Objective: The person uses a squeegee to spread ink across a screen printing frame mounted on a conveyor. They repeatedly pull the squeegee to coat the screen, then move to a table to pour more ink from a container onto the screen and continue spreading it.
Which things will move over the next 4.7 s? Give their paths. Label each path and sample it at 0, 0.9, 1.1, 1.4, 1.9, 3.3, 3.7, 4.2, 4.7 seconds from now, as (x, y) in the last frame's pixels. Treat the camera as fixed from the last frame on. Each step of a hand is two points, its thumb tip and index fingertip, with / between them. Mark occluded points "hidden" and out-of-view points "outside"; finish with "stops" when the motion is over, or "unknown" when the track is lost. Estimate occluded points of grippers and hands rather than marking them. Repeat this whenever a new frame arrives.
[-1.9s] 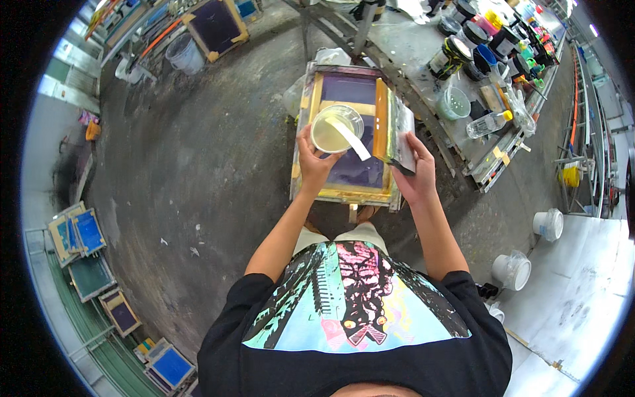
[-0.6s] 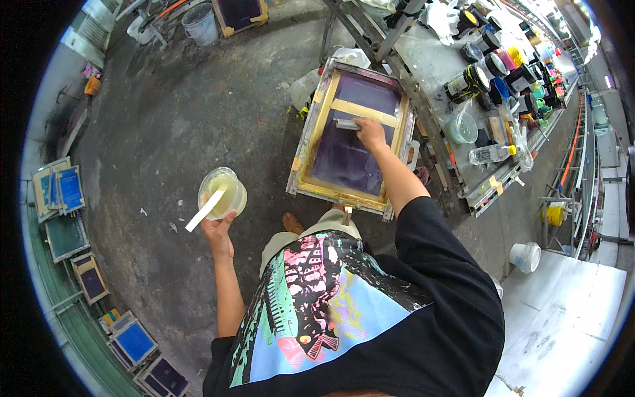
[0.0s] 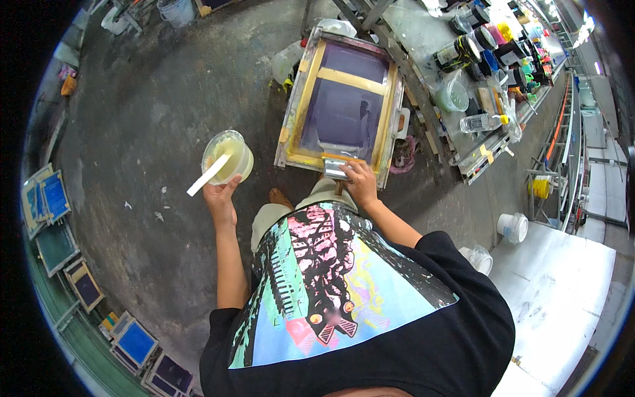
clear plastic cup of yellowish ink with white stick: (227, 158) (219, 164) (229, 155) (236, 144) (224, 164) (261, 155) (282, 158) (286, 161) (308, 151)
metal-handled squeegee with yellow blade: (339, 167) (353, 112) (354, 153) (344, 177) (328, 93) (333, 139) (347, 146) (334, 140) (349, 134)
left hand: (238, 176)/(217, 159) (232, 182)/(208, 167) (240, 173)/(217, 158) (246, 165)/(223, 145) (238, 182)/(214, 165) (272, 175)/(252, 149) (289, 178)/(269, 151) (290, 180)/(270, 155) (307, 171)/(299, 137)
right hand: (347, 181)/(342, 167) (368, 120)/(361, 110) (364, 166)/(359, 151) (353, 190)/(347, 175) (340, 98)/(334, 90) (347, 141)/(335, 141) (363, 150)/(354, 140) (337, 139)/(332, 128) (360, 125)/(353, 120)

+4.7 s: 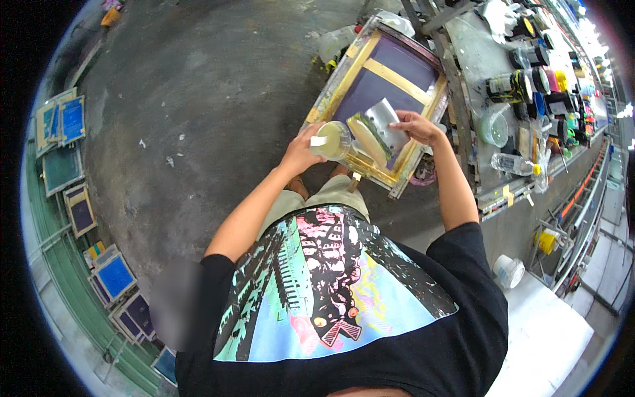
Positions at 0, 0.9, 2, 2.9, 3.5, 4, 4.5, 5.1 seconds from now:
clear plastic cup of yellowish ink with white stick: (331, 141) (403, 98) (370, 70) (382, 90) (377, 69) (371, 44) (369, 87) (359, 56)
metal-handled squeegee with yellow blade: (378, 133) (473, 124) (444, 114) (455, 114) (438, 113) (434, 112) (416, 104) (407, 130)
left hand: (325, 160)/(325, 124) (415, 126)/(397, 73) (386, 96)/(356, 46) (389, 123)/(370, 67) (385, 102)/(358, 42) (380, 85)/(351, 30) (374, 120)/(358, 74) (365, 87)/(343, 47)
right hand: (391, 127)/(385, 120) (464, 160)/(497, 157) (456, 146)/(461, 126) (456, 143)/(474, 130) (442, 140)/(456, 127) (446, 129)/(450, 117) (428, 109)/(427, 105) (425, 131)/(422, 119)

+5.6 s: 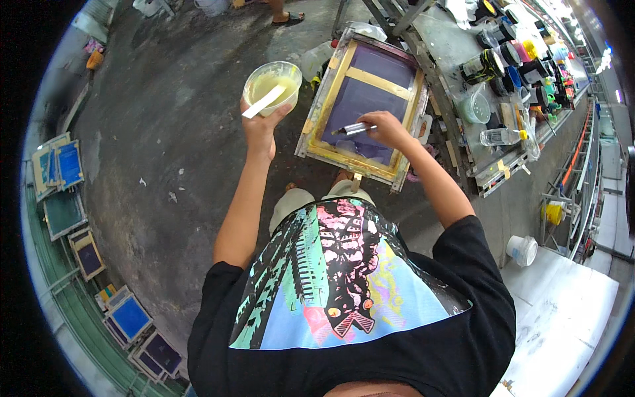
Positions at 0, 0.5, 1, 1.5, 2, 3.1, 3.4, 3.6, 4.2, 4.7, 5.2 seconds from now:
clear plastic cup of yellowish ink with white stick: (272, 88) (255, 112) (279, 104) (296, 113) (306, 130) (393, 67) (390, 55) (381, 49) (368, 43) (355, 33) (372, 62)
metal-handled squeegee with yellow blade: (353, 130) (325, 133) (363, 139) (374, 159) (363, 147) (449, 67) (451, 66) (448, 68) (447, 73) (444, 70) (439, 58)
left hand: (289, 106)/(261, 86) (273, 130)/(245, 113) (294, 126)/(267, 103) (308, 136)/(284, 107) (315, 153)/(295, 123) (407, 88)/(387, 51) (411, 74)/(375, 37) (409, 70)/(369, 32) (396, 65)/(349, 26) (379, 60)/(330, 23) (385, 90)/(356, 52)
right hand: (370, 130)/(361, 122) (336, 128)/(324, 128) (371, 141)/(360, 143) (388, 163)/(381, 155) (363, 149)/(368, 141) (453, 94)/(466, 82) (450, 91)/(465, 78) (448, 92)/(457, 77) (455, 92)/(459, 74) (457, 91)/(458, 77) (451, 78)/(461, 62)

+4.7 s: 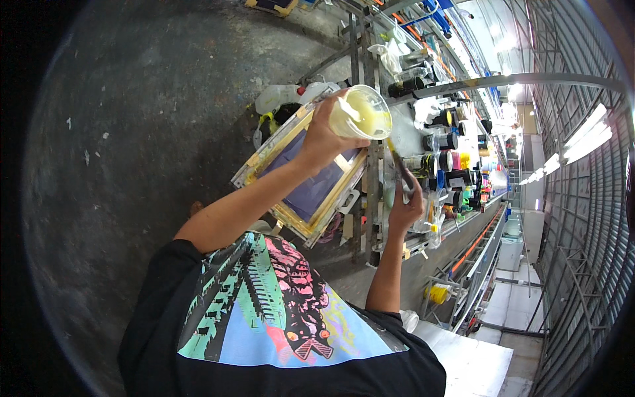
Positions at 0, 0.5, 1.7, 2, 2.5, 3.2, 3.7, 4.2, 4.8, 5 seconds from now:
clear plastic cup of yellowish ink with white stick: (360, 113) (351, 139) (342, 95) (252, 94) (226, 118) (223, 132) (240, 137) (242, 143) (275, 190) (311, 182)
metal-handled squeegee with yellow blade: (400, 167) (405, 159) (349, 165) (312, 144) (268, 184) (268, 177) (320, 225) (312, 210) (329, 187) (347, 175)
left hand: (366, 144)/(346, 93) (352, 166)/(342, 122) (343, 126)/(332, 83) (259, 123)/(240, 88) (235, 143)/(216, 113) (230, 160)/(211, 127) (246, 162)/(231, 129) (247, 172)/(232, 139) (275, 210)/(271, 175) (309, 202)/(308, 166)
right hand: (402, 186)/(409, 176) (407, 178)/(419, 168) (351, 176)/(355, 169) (317, 152)/(316, 141) (270, 195)/(268, 179) (278, 178)/(265, 176) (326, 224)/(316, 222) (311, 214)/(308, 211) (341, 182)/(332, 178) (362, 186)/(355, 170)

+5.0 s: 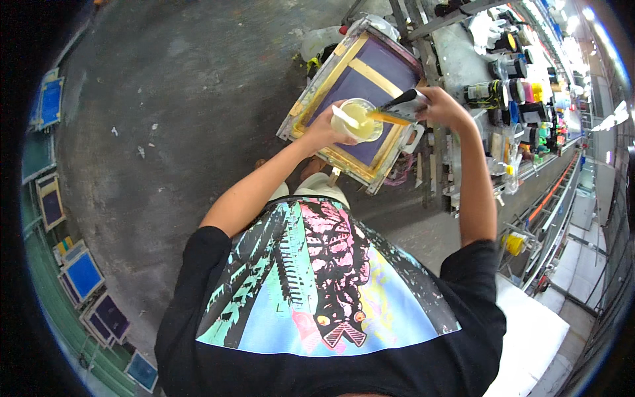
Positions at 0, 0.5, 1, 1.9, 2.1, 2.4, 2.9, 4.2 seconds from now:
clear plastic cup of yellowish ink with white stick: (357, 121) (382, 84) (367, 79) (367, 67) (364, 67) (373, 74) (392, 71) (261, 79)
metal-handled squeegee with yellow blade: (399, 108) (421, 116) (435, 119) (456, 92) (457, 92) (458, 89) (446, 102) (373, 89)
left hand: (357, 144)/(352, 105) (394, 104)/(372, 70) (379, 104)/(356, 67) (380, 95)/(356, 55) (378, 96)/(352, 55) (384, 101)/(360, 62) (408, 101)/(380, 54) (271, 102)/(244, 75)
right hand: (418, 120)/(408, 102) (437, 143)/(430, 116) (447, 144)/(437, 120) (457, 124)/(439, 104) (457, 121)/(444, 101) (453, 112)/(466, 100) (434, 122)/(448, 107) (380, 101)/(374, 89)

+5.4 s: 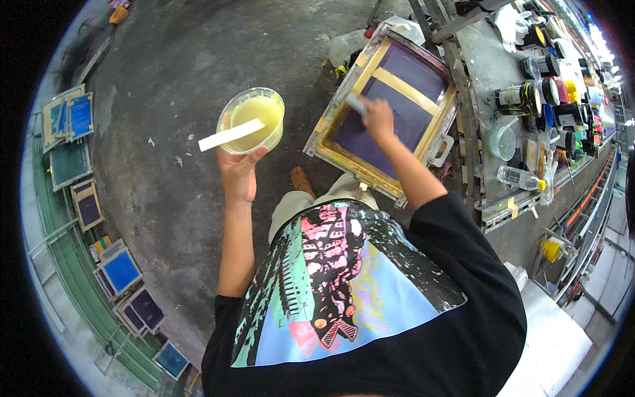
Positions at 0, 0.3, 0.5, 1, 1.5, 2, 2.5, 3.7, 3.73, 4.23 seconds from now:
clear plastic cup of yellowish ink with white stick: (252, 121) (239, 116) (241, 123) (242, 137) (238, 139) (268, 161) (394, 151) (484, 150) (485, 143) (480, 45)
metal-handled squeegee with yellow blade: (357, 104) (334, 154) (337, 137) (409, 176) (417, 180) (411, 155) (426, 178) (513, 215) stops
left hand: (266, 146)/(236, 116) (258, 140)/(227, 112) (257, 146)/(227, 113) (253, 153)/(227, 122) (248, 158)/(220, 129) (282, 180)/(262, 136) (398, 164)/(390, 127) (466, 154)/(455, 121) (467, 148)/(455, 114) (475, 56)/(464, 37)
right hand: (366, 116)/(361, 100) (346, 161)/(338, 150) (353, 136)/(338, 133) (413, 176)/(401, 175) (420, 177)/(414, 177) (419, 145)/(410, 140) (436, 184)/(438, 164) (507, 211)/(506, 209) (507, 211)/(506, 209) (503, 244)/(498, 245)

